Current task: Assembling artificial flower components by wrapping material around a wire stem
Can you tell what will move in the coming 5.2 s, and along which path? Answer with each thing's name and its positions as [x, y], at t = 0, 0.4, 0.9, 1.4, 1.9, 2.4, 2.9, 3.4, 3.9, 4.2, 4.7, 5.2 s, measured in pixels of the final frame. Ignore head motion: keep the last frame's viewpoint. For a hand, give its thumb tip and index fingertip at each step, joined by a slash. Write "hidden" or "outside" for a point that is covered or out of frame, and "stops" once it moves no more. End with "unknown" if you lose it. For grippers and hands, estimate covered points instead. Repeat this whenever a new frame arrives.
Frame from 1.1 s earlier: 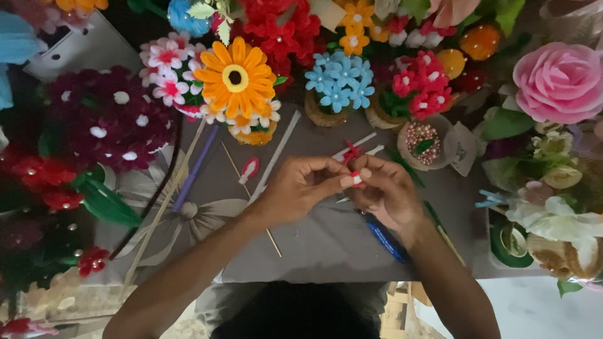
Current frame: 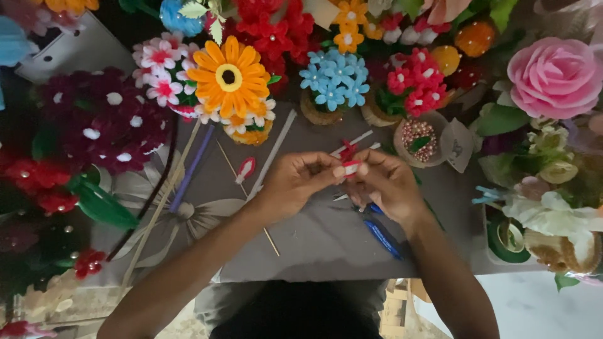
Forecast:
left hand: [343, 171]/[344, 171] [345, 182]/[348, 186] [346, 171]/[347, 175] [350, 171]/[350, 167] [347, 172]/[348, 168] [345, 172]/[348, 172] [345, 170]/[345, 167] [340, 171]/[344, 164] stops
right hand: [355, 163]/[348, 168] [353, 170]/[350, 174] [354, 166]/[348, 167] [354, 171]/[350, 170] [353, 171]/[348, 170] [360, 158]/[354, 162] [362, 153]/[359, 158] [364, 152]/[357, 158] [363, 153]/[355, 158] [363, 155]/[354, 162] [358, 156]/[354, 158] [351, 164]/[353, 163]

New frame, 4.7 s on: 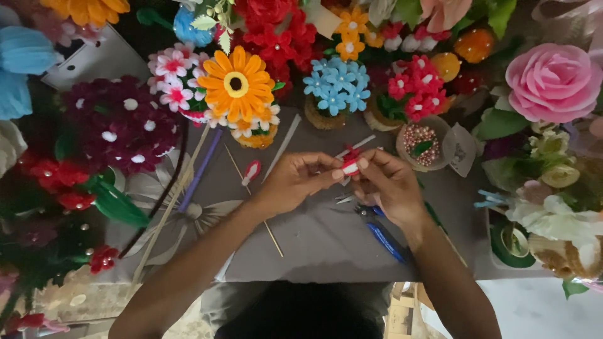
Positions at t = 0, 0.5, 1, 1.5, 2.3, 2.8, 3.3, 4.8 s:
red and white pipe-cleaner petal: [350, 168] [353, 162] [351, 168] [350, 170] [348, 174] [347, 178] [349, 178] [229, 182]
left hand: [341, 176]/[342, 172] [341, 173]/[341, 168] [344, 180]/[346, 171] [347, 172]/[349, 173] [339, 175]/[341, 172] [339, 180]/[343, 178] [337, 183]/[341, 180] [220, 189]/[229, 188]
right hand: [360, 159]/[356, 162] [353, 168]/[355, 166] [361, 155]/[360, 161] [358, 160]/[354, 165] [355, 165]/[353, 168] [353, 168]/[352, 172] [356, 167]/[354, 170] [348, 164]/[344, 156]

